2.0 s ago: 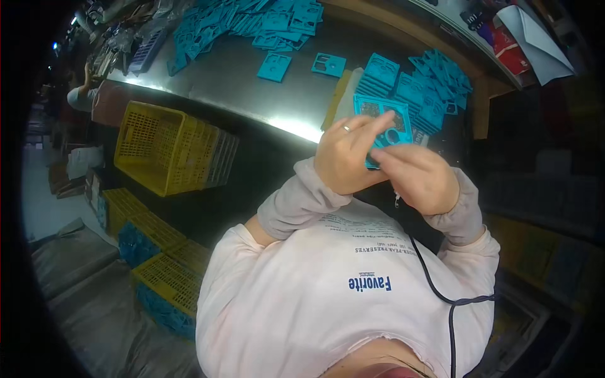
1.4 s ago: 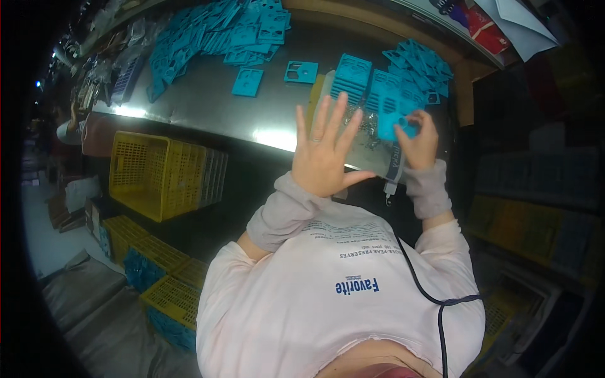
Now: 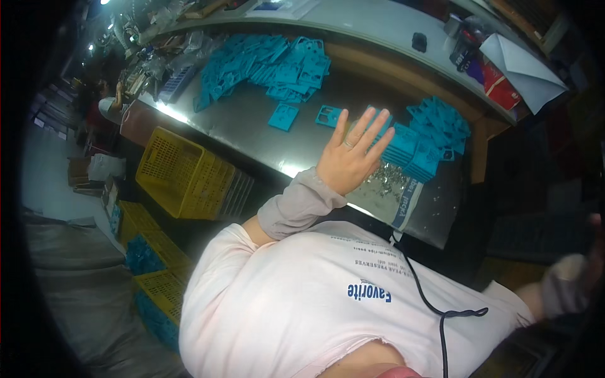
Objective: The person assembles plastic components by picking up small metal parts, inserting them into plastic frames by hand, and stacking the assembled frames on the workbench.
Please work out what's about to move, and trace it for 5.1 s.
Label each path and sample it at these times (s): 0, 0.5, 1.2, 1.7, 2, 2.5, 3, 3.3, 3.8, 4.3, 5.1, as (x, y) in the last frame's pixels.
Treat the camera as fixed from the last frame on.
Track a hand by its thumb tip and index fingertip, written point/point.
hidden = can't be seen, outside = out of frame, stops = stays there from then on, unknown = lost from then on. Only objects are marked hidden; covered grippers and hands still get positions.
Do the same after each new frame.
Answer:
turquoise plastic frame: (329, 116) (329, 116) (329, 116) (329, 116) (329, 116) (329, 116) (339, 124) (329, 128) (341, 169) (347, 173) (343, 169)

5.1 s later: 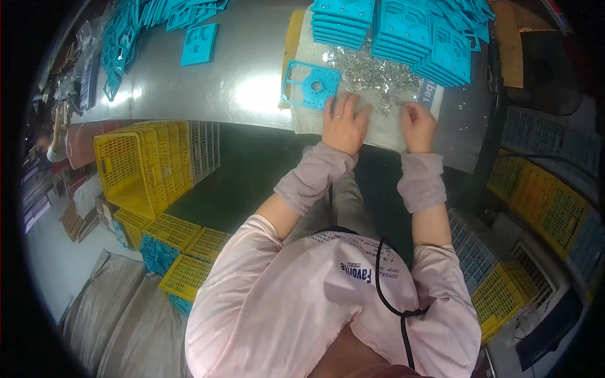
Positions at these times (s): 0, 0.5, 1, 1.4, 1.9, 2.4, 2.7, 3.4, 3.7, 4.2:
turquoise plastic frame: (311, 86) (311, 86) (311, 86) (311, 86) (311, 86) (313, 82) (327, 99) (326, 112) (305, 100) (304, 89)
small metal part: hidden (404, 108) (383, 109) (382, 116) (378, 122) (371, 104) (368, 107) hidden hidden hidden
left hand: (363, 120)/(366, 105) (354, 101)/(358, 99) (368, 109)/(370, 107) (374, 115)/(380, 118) (371, 122)/(375, 124) (336, 103)/(315, 76) (345, 129)/(332, 95) (344, 146)/(342, 108) (317, 129)/(314, 96) (345, 117)/(345, 95)
right hand: (403, 108)/(406, 106) (408, 113)/(408, 109) (386, 113)/(395, 102) (388, 120)/(398, 105) (383, 126)/(393, 111) (373, 108)/(380, 101) (375, 111)/(381, 103) (374, 146)/(367, 130) (399, 103)/(399, 98) (397, 103)/(402, 105)

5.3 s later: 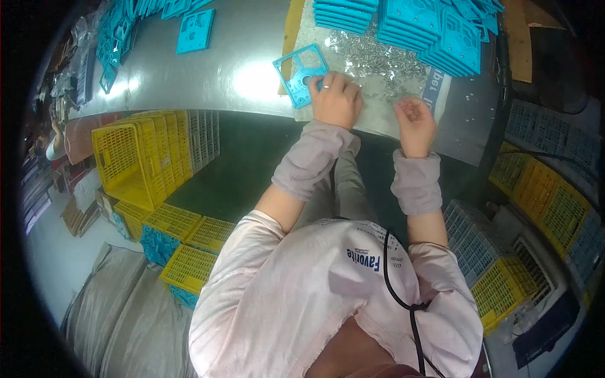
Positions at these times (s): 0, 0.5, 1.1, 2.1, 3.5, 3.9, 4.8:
small metal part: hidden (392, 101) (386, 108) (350, 97) hidden hidden hidden
left hand: (356, 91)/(356, 90) (366, 86)/(366, 84) (376, 113)/(380, 105) (329, 104)/(314, 72) (323, 102)/(309, 74) (339, 93)/(340, 86) (360, 90)/(359, 85)
right hand: (394, 105)/(401, 101) (393, 103)/(405, 93) (391, 112)/(401, 96) (357, 101)/(366, 91) (375, 94)/(375, 87) (379, 88)/(381, 85) (381, 100)/(383, 97)

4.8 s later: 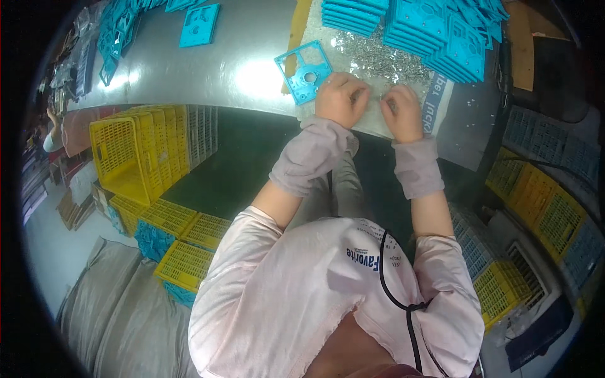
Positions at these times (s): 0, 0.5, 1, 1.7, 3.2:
turquoise plastic frame: (306, 72) (306, 72) (306, 72) (306, 72) (325, 59)
left hand: (365, 91)/(364, 86) (351, 102)/(350, 100) (363, 107)/(370, 106) (447, 199)/(451, 176) (325, 97)/(320, 58)
right hand: (384, 102)/(387, 99) (379, 101)/(377, 96) (389, 112)/(389, 109) (463, 200)/(467, 194) (431, 145)/(436, 141)

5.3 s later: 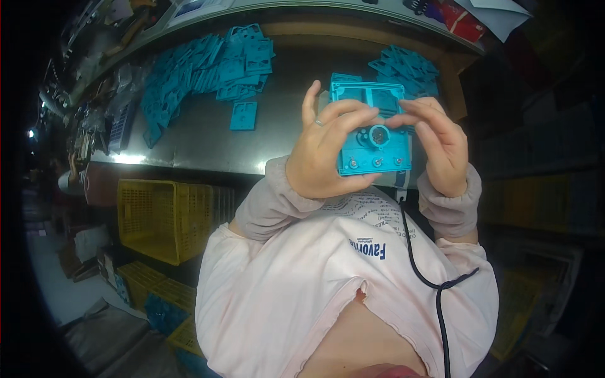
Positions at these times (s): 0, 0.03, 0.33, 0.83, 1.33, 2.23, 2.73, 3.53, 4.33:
turquoise plastic frame: (372, 129) (372, 127) (375, 139) (408, 102) (401, 100) (410, 110) stops
turquoise plastic frame: (243, 115) (243, 115) (243, 115) (243, 115) (243, 115) (247, 115) (273, 134) (323, 148) (322, 149)
right hand: (415, 127)/(402, 106) (413, 129)/(403, 106) (380, 144)/(388, 121) (406, 106)/(413, 95) (379, 98)/(384, 87) (406, 110)/(409, 106) (405, 152)/(407, 148) (382, 154)/(383, 151) (380, 163)/(382, 159)

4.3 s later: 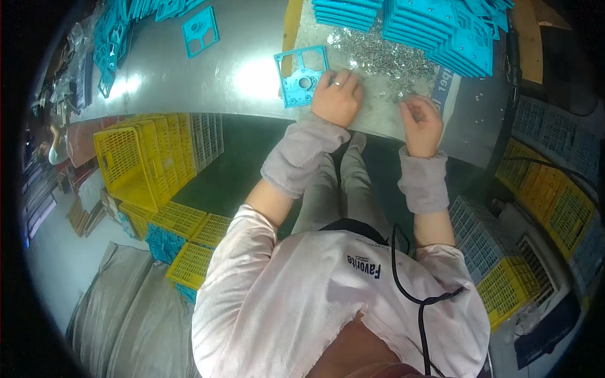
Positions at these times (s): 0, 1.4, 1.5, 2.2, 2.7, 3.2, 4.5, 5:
turquoise plastic frame: (304, 76) (304, 76) (304, 76) (305, 76) (300, 92) (283, 99) outside outside
small metal part: (401, 97) (375, 129) (374, 128) (358, 101) (337, 105) hidden hidden hidden
left hand: (356, 94)/(356, 91) (364, 123)/(370, 129) (364, 124)/(369, 129) (324, 103)/(309, 70) (329, 122)/(309, 80) (315, 122)/(289, 86) (316, 342)/outside unknown
right hand: (402, 105)/(406, 101) (380, 133)/(395, 116) (379, 132)/(394, 116) (361, 106)/(375, 92) (344, 112)/(348, 101) (345, 121)/(334, 111) (323, 361)/outside outside

